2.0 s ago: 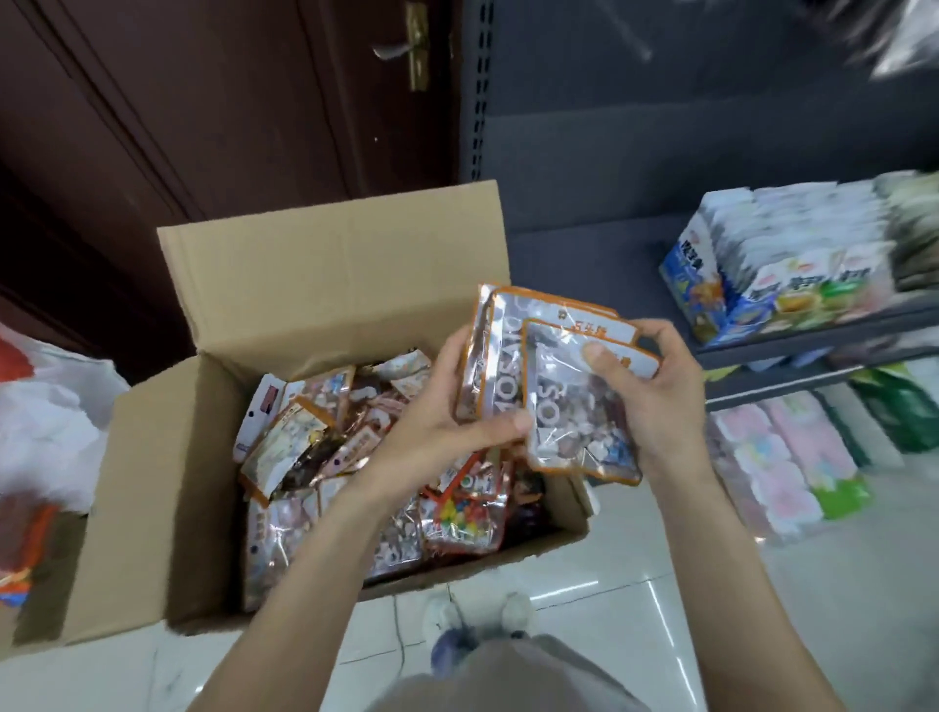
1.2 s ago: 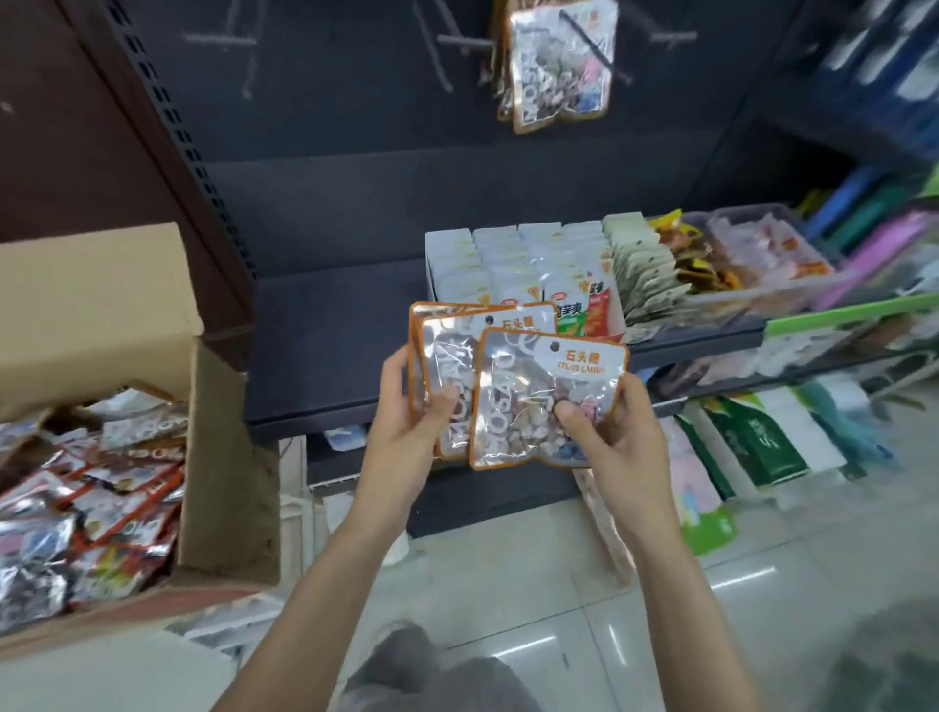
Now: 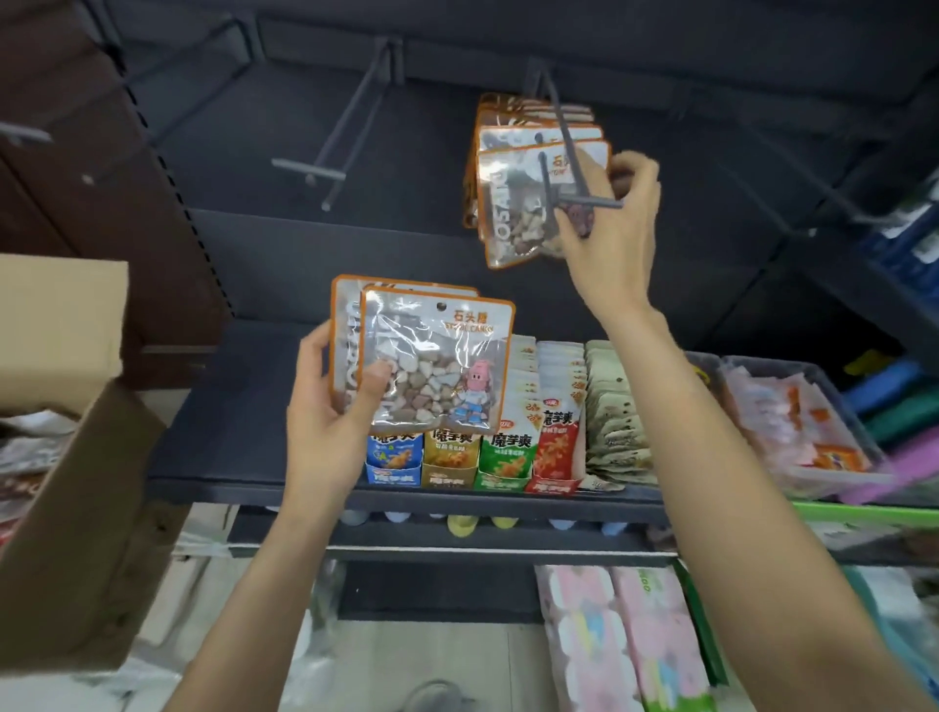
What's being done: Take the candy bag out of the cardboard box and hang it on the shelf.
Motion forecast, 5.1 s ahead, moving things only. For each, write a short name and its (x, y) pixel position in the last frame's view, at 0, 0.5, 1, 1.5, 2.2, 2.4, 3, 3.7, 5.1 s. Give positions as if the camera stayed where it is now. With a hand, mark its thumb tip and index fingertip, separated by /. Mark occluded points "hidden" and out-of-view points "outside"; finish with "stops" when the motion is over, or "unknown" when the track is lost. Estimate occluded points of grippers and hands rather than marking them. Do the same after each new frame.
orange-edged stone candy bag: (540, 203) (553, 186) (553, 186) hidden hidden hidden hidden hidden hidden
orange-edged stone candy bag: (436, 361) (538, 362) (562, 352) (589, 327) (582, 279) (567, 275) (562, 187) (544, 195) hidden
orange-edged stone candy bag: (352, 335) (470, 309) (535, 249) (527, 211) (553, 177) (553, 177) hidden hidden hidden
left hand: (388, 357)/(356, 318) (489, 354)/(456, 297) (489, 246)/(496, 230) (495, 208)/(478, 168) (494, 232)/(489, 192) (537, 278)/(521, 219) (528, 245)/(508, 166) (506, 239)/(486, 158) outside
right hand: (559, 213)/(576, 158) (553, 363)/(565, 322) (573, 335)/(590, 299) (592, 306)/(610, 285) (607, 228)/(669, 167) (587, 224)/(630, 188) (548, 222)/(569, 148) (556, 248)/(578, 185) outside

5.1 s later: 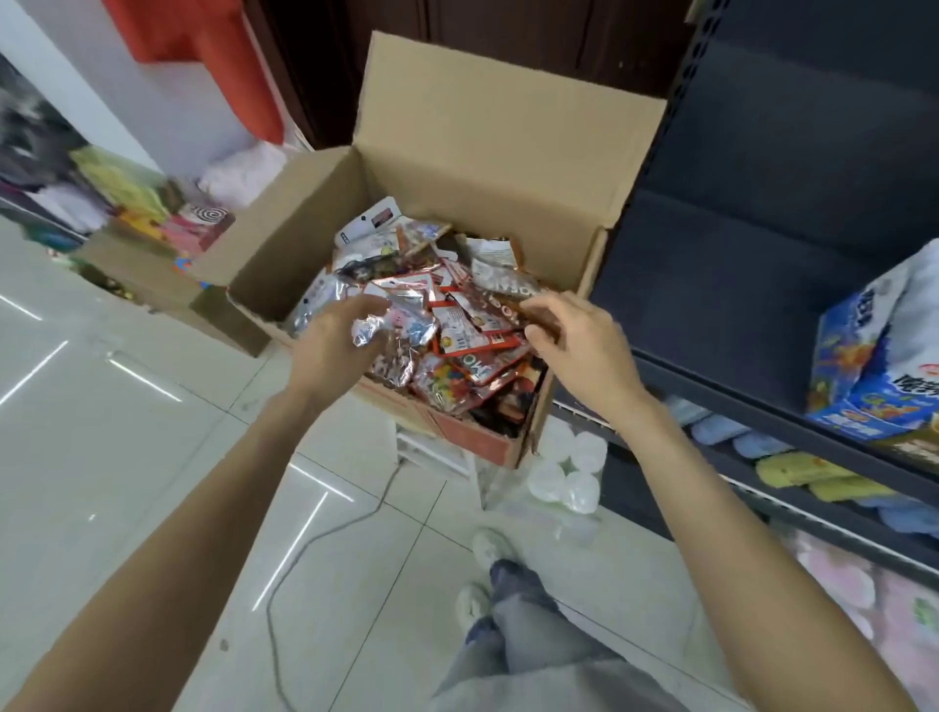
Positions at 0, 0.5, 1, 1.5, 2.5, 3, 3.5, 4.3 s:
orange-edged stone candy bag: (502, 279) (502, 279) (482, 298) (490, 252) (883, 515) outside outside outside
orange-edged stone candy bag: hidden (385, 342) (383, 323) (346, 213) outside outside outside outside
orange-edged stone candy bag: hidden hidden hidden (357, 166) (913, 409) outside outside outside
left hand: (381, 334)/(385, 305) (392, 319)/(388, 278) (381, 292)/(382, 270) (342, 181)/(345, 192) (897, 423)/outside outside outside outside
right hand: (529, 322)/(522, 302) (496, 288)/(492, 258) (447, 296)/(466, 259) (475, 218)/(493, 205) outside outside outside outside

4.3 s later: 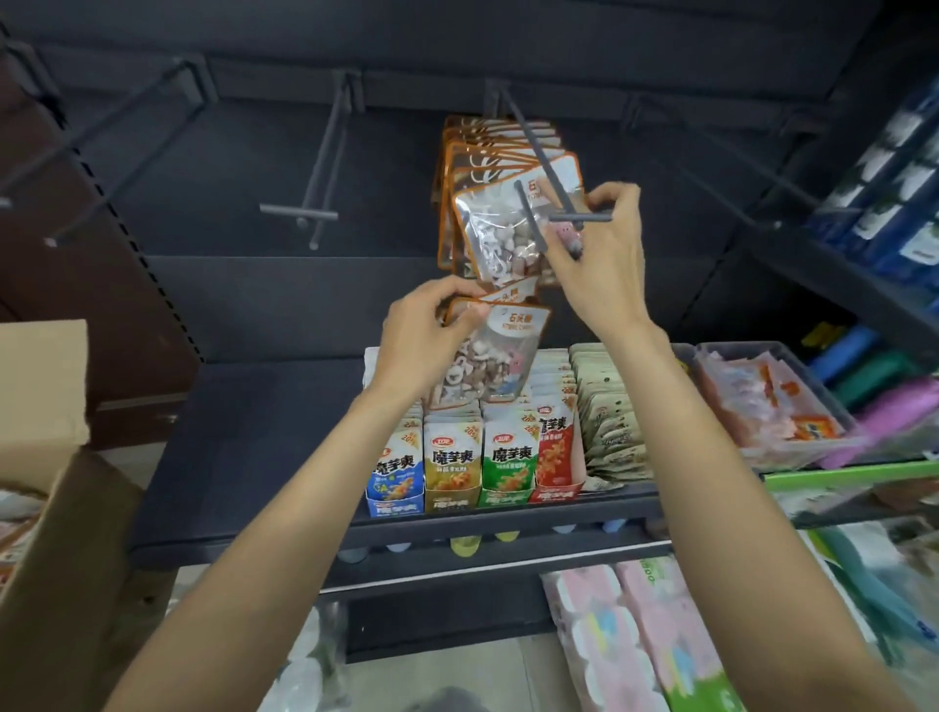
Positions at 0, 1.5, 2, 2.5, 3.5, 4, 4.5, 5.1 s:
orange-edged stone candy bag: (521, 220) (534, 189) hidden hidden hidden hidden hidden hidden
orange-edged stone candy bag: (489, 355) (562, 350) (571, 314) (547, 274) (527, 241) (503, 248) stops
orange-edged stone candy bag: (499, 295) (519, 259) (514, 230) (502, 212) hidden hidden hidden hidden
left hand: (487, 304)/(490, 297) (497, 252)/(489, 209) (493, 235)/(478, 192) (504, 265)/(493, 219) (483, 265)/(469, 218) (189, 521)/(203, 510) outside outside
right hand: (545, 228)/(557, 202) (591, 307)/(610, 299) (590, 266)/(634, 223) (560, 222)/(596, 185) (571, 275)/(571, 264) (329, 481)/(322, 463) outside outside

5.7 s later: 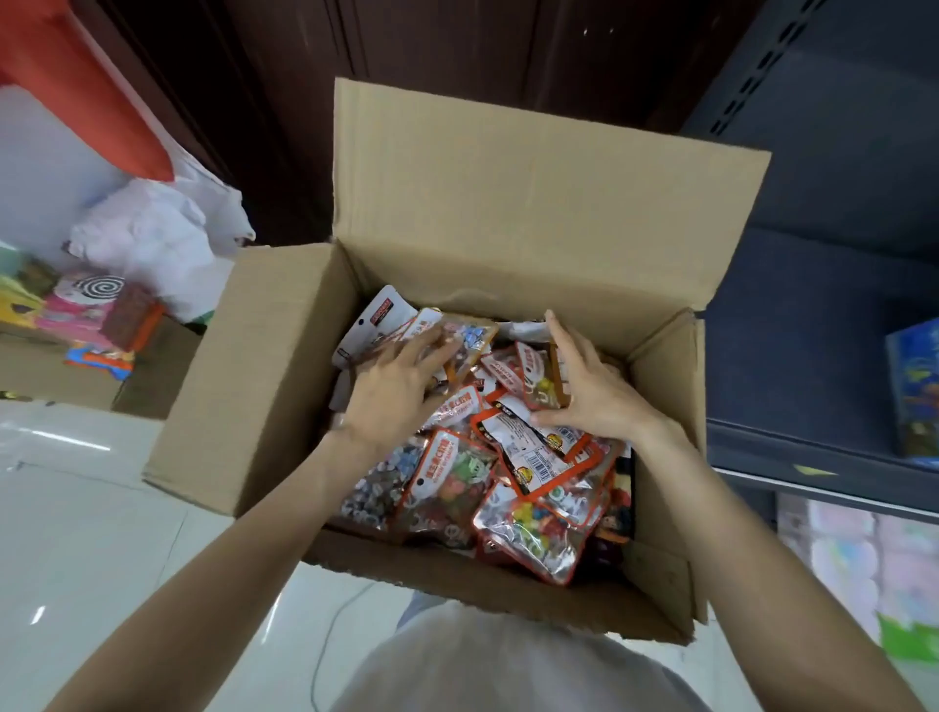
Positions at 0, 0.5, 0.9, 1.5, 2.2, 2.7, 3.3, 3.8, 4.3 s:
orange-edged stone candy bag: (418, 341) (428, 342) (403, 274) (432, 337) (816, 495) outside outside outside outside
orange-edged stone candy bag: hidden hidden hidden (519, 403) (892, 531) outside outside outside outside
orange-edged stone candy bag: hidden hidden hidden (419, 413) (754, 598) outside outside outside outside
left hand: (448, 389)/(453, 342) (424, 408)/(451, 364) (370, 280)/(370, 264) (407, 344)/(400, 297) (752, 525)/(741, 414) outside outside outside outside
right hand: (522, 423)/(550, 311) (547, 338)/(538, 300) (568, 348)/(562, 345) (521, 405)/(571, 350) (926, 564)/(938, 494) outside outside outside outside

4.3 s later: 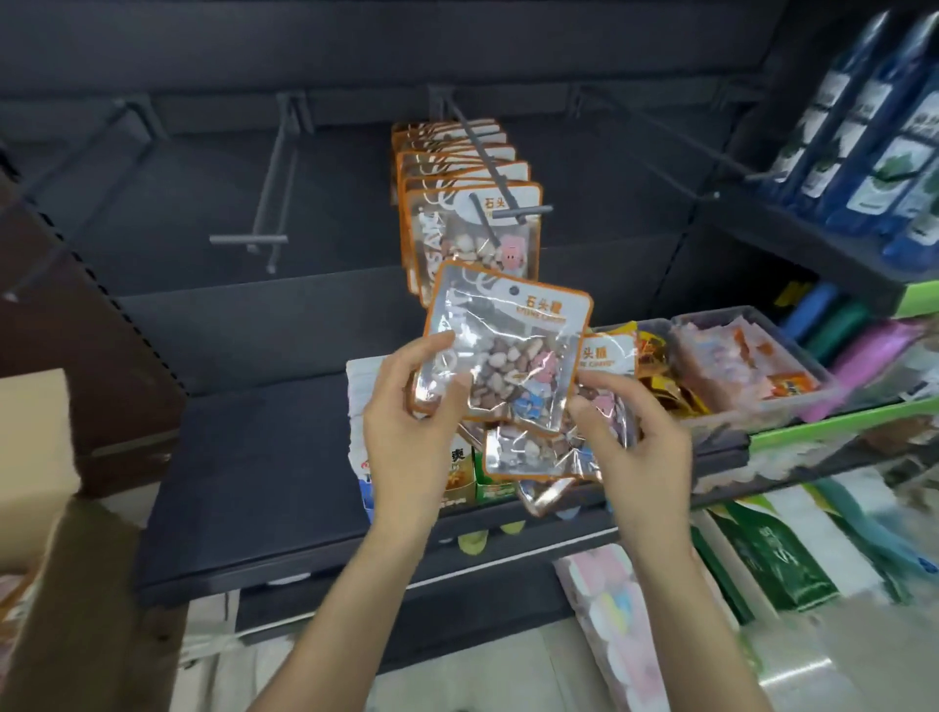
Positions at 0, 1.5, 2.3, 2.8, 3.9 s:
orange-edged stone candy bag: (502, 346) (469, 234) (462, 203) stops
orange-edged stone candy bag: (565, 426) (576, 354) (553, 320) (520, 338) (548, 311)
orange-edged stone candy bag: (540, 477) (490, 384) (450, 299) (443, 290) (466, 268)
left hand: (458, 371)/(455, 339) (442, 267)/(415, 199) (456, 322)/(416, 285) (457, 340)/(402, 275) (456, 309)/(430, 224)
right hand: (569, 397)/(572, 380) (590, 344)/(595, 324) (562, 311)/(574, 300) (534, 328)/(539, 321) (560, 300)/(564, 285)

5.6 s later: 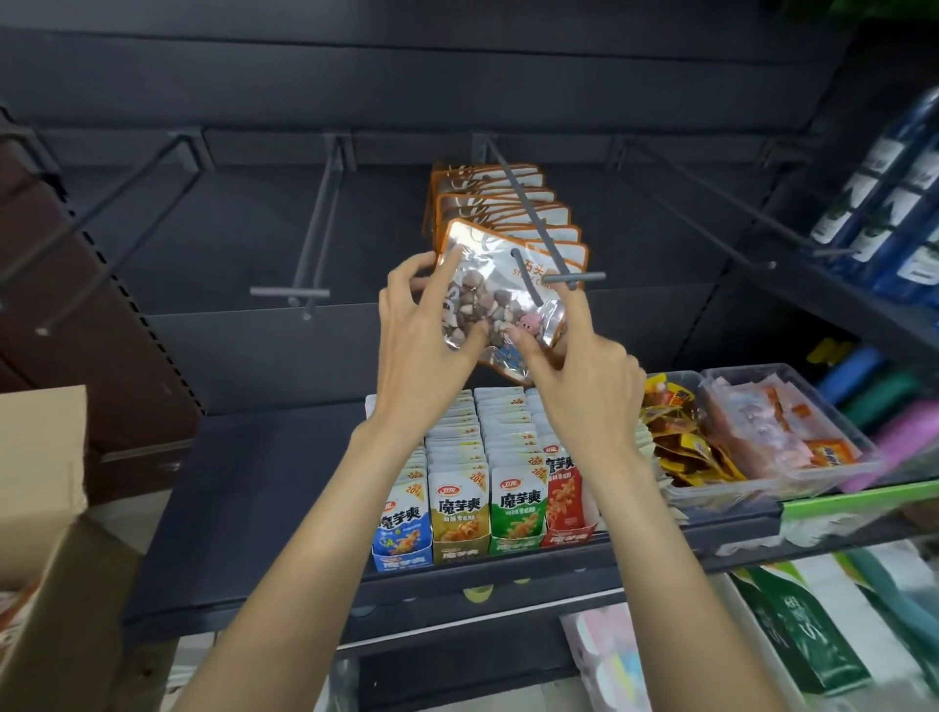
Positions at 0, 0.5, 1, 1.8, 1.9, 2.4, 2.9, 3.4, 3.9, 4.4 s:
orange-edged stone candy bag: (506, 301) (510, 306) (468, 335) hidden hidden hidden hidden hidden hidden hidden
left hand: (477, 322)/(455, 244) (471, 332)/(454, 277) (181, 652)/(196, 611) outside outside outside outside outside outside outside
right hand: (515, 323)/(554, 280) (547, 343)/(566, 313) (312, 567)/(294, 545) outside outside outside outside outside outside outside

